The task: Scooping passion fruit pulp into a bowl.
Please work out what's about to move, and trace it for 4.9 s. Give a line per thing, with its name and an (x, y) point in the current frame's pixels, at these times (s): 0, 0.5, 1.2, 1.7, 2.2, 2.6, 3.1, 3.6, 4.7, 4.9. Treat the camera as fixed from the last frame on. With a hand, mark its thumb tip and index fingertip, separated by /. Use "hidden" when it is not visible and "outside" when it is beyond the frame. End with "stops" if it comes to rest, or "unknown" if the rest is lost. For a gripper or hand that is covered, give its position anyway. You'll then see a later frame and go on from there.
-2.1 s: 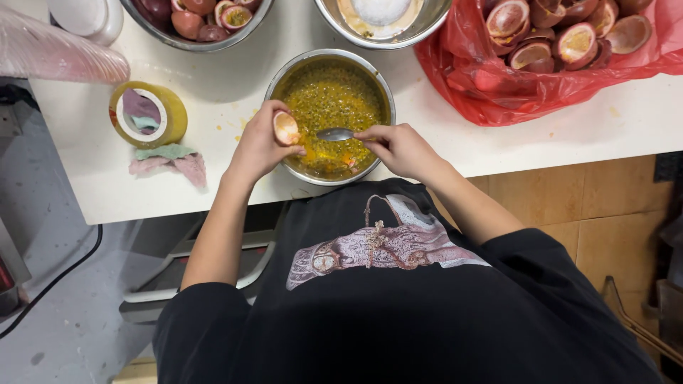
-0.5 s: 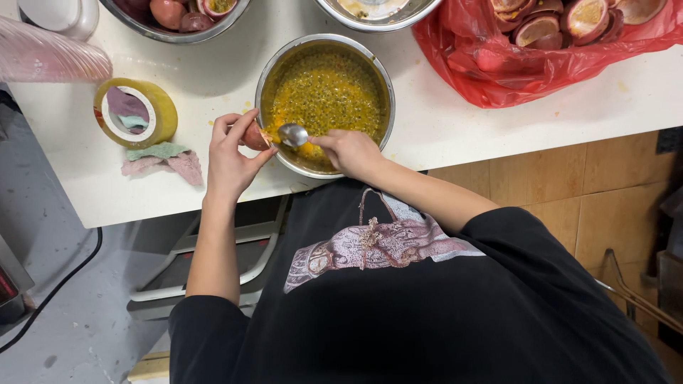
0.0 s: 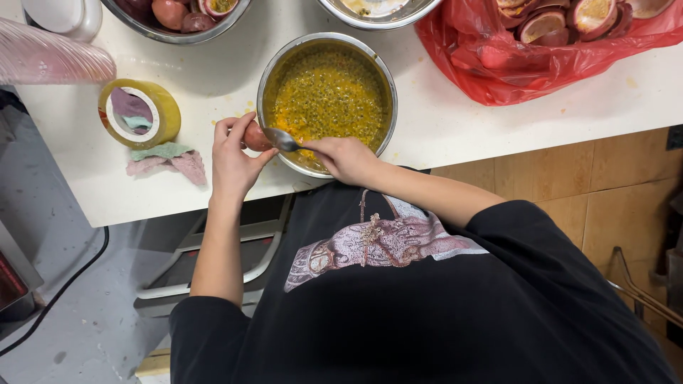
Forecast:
metal spoon: (286, 142) (286, 142) (290, 134) (296, 141) (288, 139) (287, 140) (297, 143) (294, 142) (328, 86) (346, 105)
passion fruit half: (256, 135) (256, 138) (255, 138) (253, 137) (257, 140) (255, 139) (253, 139) (260, 142) (321, 128) (291, 116)
left hand: (278, 153)/(254, 113) (275, 155)/(255, 116) (276, 156)/(254, 116) (275, 152)/(248, 115) (278, 156)/(254, 116) (277, 157)/(251, 117) (276, 154)/(248, 114) (279, 160)/(256, 122) (335, 146)/(300, 102) (310, 141)/(284, 103)
right hand: (318, 154)/(306, 142) (316, 156)/(303, 145) (323, 149)/(310, 138) (325, 153)/(312, 143) (318, 152)/(307, 144) (318, 156)/(305, 147) (325, 157)/(313, 147) (323, 156)/(311, 146) (331, 152)/(342, 102) (370, 126)/(363, 112)

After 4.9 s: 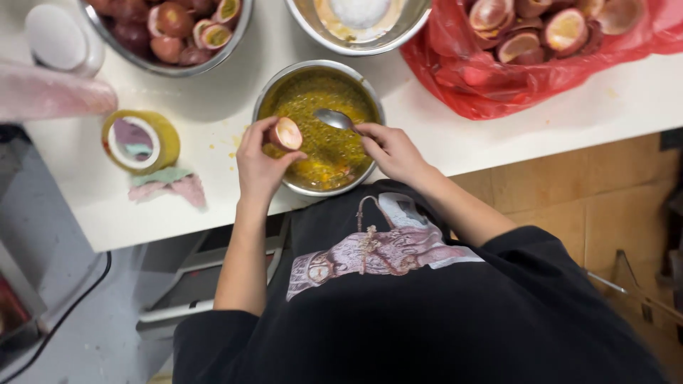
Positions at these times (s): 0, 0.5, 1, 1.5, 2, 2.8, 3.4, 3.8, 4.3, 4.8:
metal spoon: (338, 121) (331, 161) (343, 119) (394, 102) outside (428, 62) (302, 120) (307, 138) (312, 142) (309, 118)
passion fruit half: (285, 133) (290, 134) (294, 138) (377, 125) outside hidden hidden hidden hidden hidden
passion fruit half: (174, 19) (174, 19) (174, 19) (174, 19) (174, 19) (162, 18) (277, 127) (279, 129) (283, 126) (290, 116)
left hand: (305, 157)/(278, 121) (309, 154)/(283, 123) (311, 158)/(285, 124) (362, 178)/(339, 123) (251, 96)/(214, 69) (192, 23)/outside (268, 104)/(292, 98) (272, 109)/(293, 107) (276, 105)/(296, 113) (281, 96)/(303, 101)
right hand: (362, 139)/(355, 126) (353, 166)/(342, 165) (370, 138)/(362, 124) (375, 144)/(401, 90) (546, 17)/outside (436, 107)/(448, 75) (342, 141)/(317, 120) (344, 150)/(321, 135) (344, 153)/(325, 141) (341, 135)/(321, 120)

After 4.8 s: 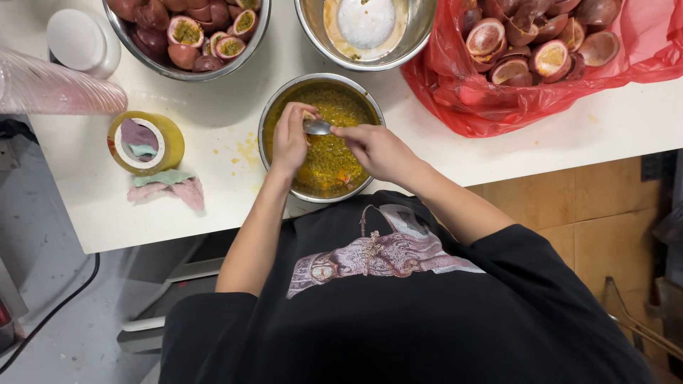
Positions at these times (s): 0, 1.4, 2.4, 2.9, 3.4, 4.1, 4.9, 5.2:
metal spoon: (321, 127) (332, 149) (331, 141) (331, 140) (334, 130) (335, 145) (338, 139) (330, 146)
passion fruit half: (306, 123) (310, 126) (310, 130) (313, 134) (311, 134) (313, 137) (301, 132) (307, 136)
left hand: (295, 107)/(315, 112) (301, 106)/(314, 113) (293, 107)/(313, 115) (304, 111)/(318, 119) (296, 111)/(315, 116) (299, 118)/(312, 115) (281, 112)/(293, 113) (282, 113)/(307, 116)
right hand: (350, 144)/(332, 129) (362, 158)/(344, 147) (362, 159)/(343, 145) (366, 159)/(342, 147) (363, 150)/(350, 132) (365, 159)/(348, 146) (368, 153)/(354, 142) (357, 161)/(343, 149)

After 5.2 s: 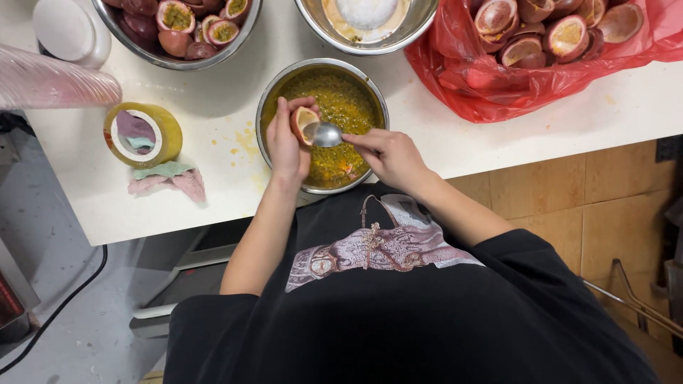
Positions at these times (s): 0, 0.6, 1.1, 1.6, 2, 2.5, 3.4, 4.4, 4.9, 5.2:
metal spoon: (330, 135) (328, 126) (328, 124) (332, 137) (332, 124) (333, 146) (301, 152) (297, 147) (292, 148) (291, 149)
passion fruit half: (305, 125) (313, 120) (309, 121) (311, 120) (308, 120) (299, 121) (281, 139) (266, 136) stops
left hand: (279, 101)/(305, 103) (303, 102)/(317, 108) (299, 101)/(309, 107) (321, 109)/(320, 113) (300, 104)/(307, 106) (293, 102)/(295, 109) (287, 134)/(278, 128) (265, 126)/(261, 123) stops
right hand: (358, 150)/(343, 138) (357, 142)/(342, 129) (356, 139)/(341, 128) (358, 146)/(344, 145) (363, 140)/(350, 130) (365, 156)/(348, 146) (330, 166)/(313, 154) (326, 159)/(309, 150) (322, 163)/(304, 152) (321, 163)/(304, 154)

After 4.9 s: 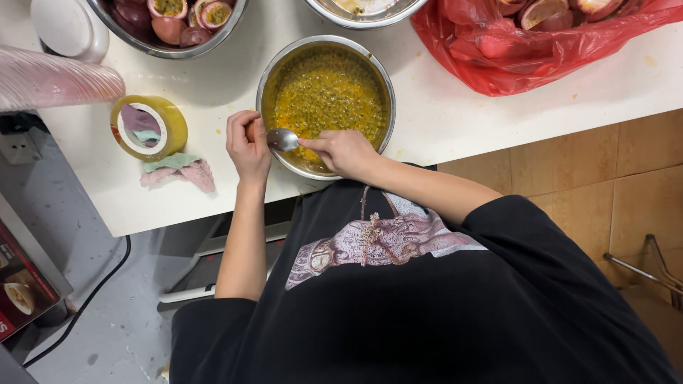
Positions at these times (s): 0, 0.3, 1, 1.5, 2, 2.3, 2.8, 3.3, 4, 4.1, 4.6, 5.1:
metal spoon: (287, 140) (287, 141) (296, 139) (330, 83) (414, 47) (468, 24) outside (401, 52) (388, 76) (390, 79) (371, 86) (337, 79)
passion fruit half: (254, 131) (252, 131) (229, 129) (291, 127) (487, 34) outside outside stops
passion fruit half: hidden hidden hidden hidden hidden hidden hidden (267, 35) (358, 108) (360, 108) (342, 105) (324, 100)
left hand: (258, 118)/(255, 116) (256, 117)/(252, 115) (219, 117)/(219, 113) (256, 100)/(281, 91) (291, 90)/(310, 82) (213, 44)/(203, 41) (247, 2)/outside (263, 50)/(239, 33) (360, 116)/(356, 107) (362, 114)/(357, 109) (336, 117)/(335, 113) (316, 109)/(320, 107)
right hand: (319, 153)/(300, 143) (318, 154)/(300, 145) (328, 149)/(311, 139) (341, 136)/(350, 77) (449, 59)/outside outside (520, 39)/(558, 11) (423, 87)/(425, 69) (405, 114)/(403, 101) (407, 117)/(405, 104) (386, 126)/(388, 108) (364, 96)/(359, 87)

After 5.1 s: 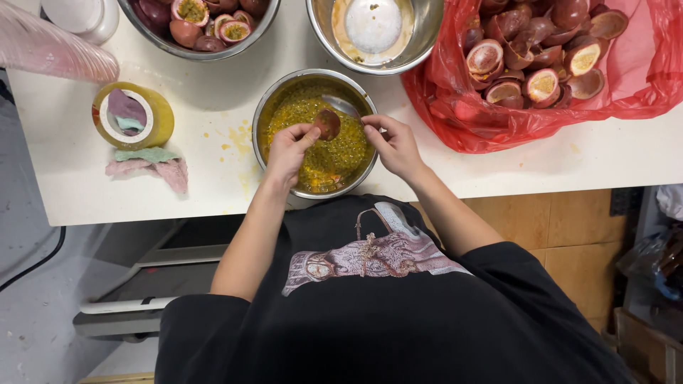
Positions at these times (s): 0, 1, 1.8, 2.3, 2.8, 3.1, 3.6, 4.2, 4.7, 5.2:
metal spoon: (346, 108) (349, 120) (346, 138) (342, 135) (347, 133) (336, 137) (332, 144) (348, 137) (358, 124) (337, 104)
passion fruit half: (327, 124) (328, 123) (321, 114) (321, 113) (318, 113) (319, 113) (318, 115) (313, 111) (316, 116) (337, 133)
left hand: (318, 130)/(321, 130) (320, 126)/(321, 125) (307, 120)/(309, 122) (308, 116)/(313, 116) (306, 114)/(311, 116) (308, 115)/(313, 117) (308, 116)/(313, 117) (296, 113)/(302, 116) (296, 115)/(300, 121) (316, 128)/(329, 127)
right hand: (367, 127)/(362, 119) (374, 133)/(368, 126) (374, 147)/(367, 140) (368, 150)/(361, 139) (369, 149)/(363, 140) (362, 153)/(356, 143) (355, 154)/(351, 146) (371, 153)/(365, 144) (376, 144)/(373, 132) (337, 154)/(354, 118)

